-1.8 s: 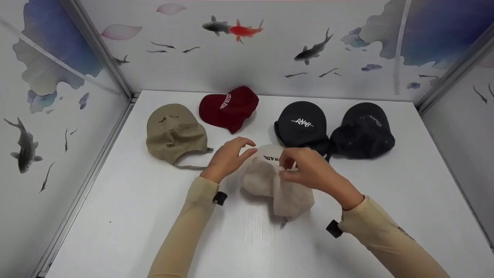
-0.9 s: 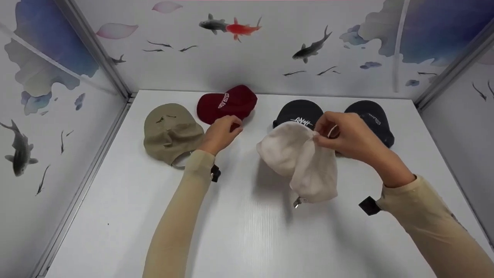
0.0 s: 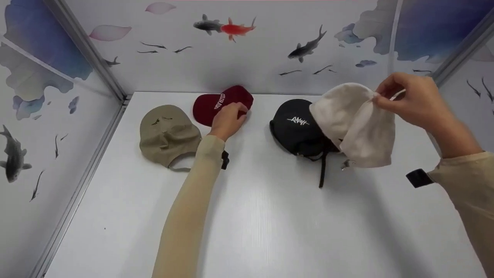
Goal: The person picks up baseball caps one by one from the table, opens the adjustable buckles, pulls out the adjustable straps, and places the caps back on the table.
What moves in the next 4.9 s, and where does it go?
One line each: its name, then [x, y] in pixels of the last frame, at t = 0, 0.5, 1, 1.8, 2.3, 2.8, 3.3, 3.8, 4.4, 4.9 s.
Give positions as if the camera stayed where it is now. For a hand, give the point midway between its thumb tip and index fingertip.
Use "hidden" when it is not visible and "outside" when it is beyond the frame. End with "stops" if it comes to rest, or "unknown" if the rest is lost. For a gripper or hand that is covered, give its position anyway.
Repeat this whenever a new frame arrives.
cream baseball cap: [357, 124] [390, 112] [422, 112] [391, 111] [368, 129] stops
dark red baseball cap: [223, 103] [223, 103] [222, 104] [222, 103] [223, 103] [224, 103] [222, 106] [220, 109] [239, 117] [244, 120]
left hand: [251, 115] [256, 110] [256, 104] [257, 103] [256, 106] [255, 109] [252, 111] [248, 111] [245, 105] [245, 105]
right hand: [378, 98] [424, 82] [452, 85] [416, 92] [388, 116] [385, 120] [390, 119] [389, 117] [384, 117] [367, 123]

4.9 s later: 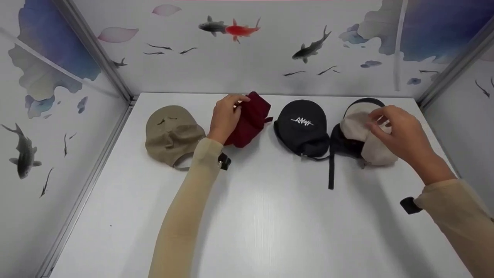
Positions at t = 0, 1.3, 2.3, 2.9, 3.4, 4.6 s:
dark red baseball cap: [247, 120] [274, 140] [285, 146] [286, 151] [285, 151] [278, 145]
left hand: [249, 105] [274, 119] [281, 138] [282, 146] [278, 146] [276, 150]
right hand: [371, 123] [297, 144] [304, 148] [300, 155] [290, 158] [291, 154]

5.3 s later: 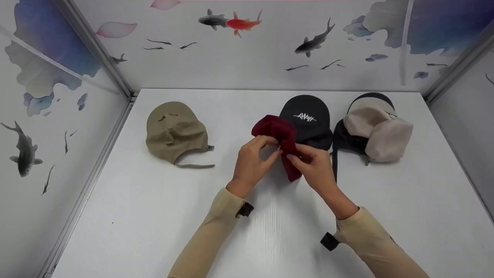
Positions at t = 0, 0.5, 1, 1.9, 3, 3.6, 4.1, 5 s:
left hand: [283, 148] [282, 149] [284, 154] [283, 152] [277, 153] [273, 151] [267, 149] [260, 149]
right hand: [290, 152] [292, 150] [290, 153] [295, 153] [295, 156] [293, 157] [296, 158] [300, 157]

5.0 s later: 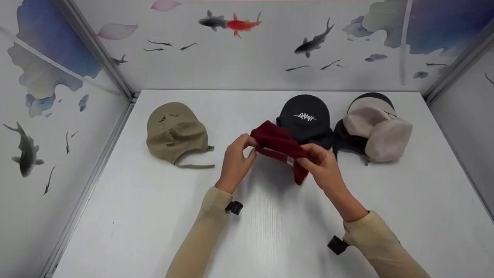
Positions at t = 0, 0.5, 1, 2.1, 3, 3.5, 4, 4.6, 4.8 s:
dark red baseball cap: [279, 144] [278, 145] [280, 151] [275, 162] [254, 135] [244, 125] [239, 113] stops
left hand: [260, 149] [280, 161] [262, 144] [278, 147] [254, 116] [245, 113] [249, 124] [255, 140] [258, 144]
right hand: [300, 157] [299, 157] [301, 160] [297, 167] [306, 159] [314, 143] [311, 138] [304, 141] [302, 141]

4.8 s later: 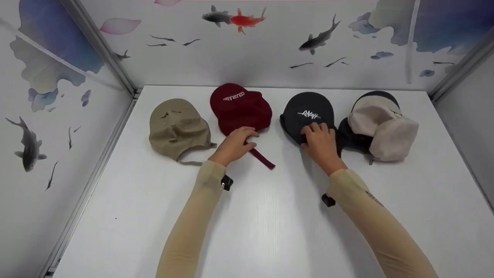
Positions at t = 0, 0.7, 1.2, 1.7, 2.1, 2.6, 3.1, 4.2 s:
black baseball cap with white logo: [307, 120] [305, 123] [301, 136] [298, 146] [297, 145] [298, 144] [293, 135] [289, 133]
left hand: [261, 142] [266, 148] [280, 157] [286, 169] [287, 157] [283, 148] [280, 137] [289, 155]
right hand: [305, 139] [305, 134] [306, 131] [305, 130] [306, 128] [313, 125] [303, 143] [306, 147]

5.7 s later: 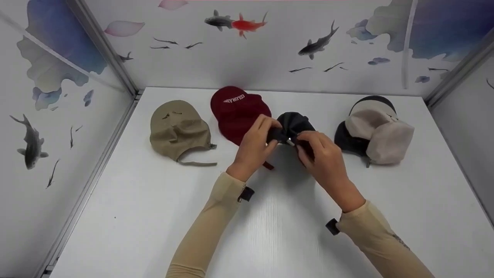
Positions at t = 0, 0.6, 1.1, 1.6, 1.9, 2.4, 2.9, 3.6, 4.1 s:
black baseball cap with white logo: [293, 130] [289, 133] [289, 136] [290, 136] [290, 137] [290, 140] [291, 140] stops
left hand: [283, 134] [281, 137] [288, 148] [287, 149] [282, 149] [287, 150] [289, 149] [278, 147] [269, 144]
right hand: [302, 143] [300, 147] [298, 148] [295, 152] [294, 154] [298, 153] [296, 153] [295, 158] [297, 158]

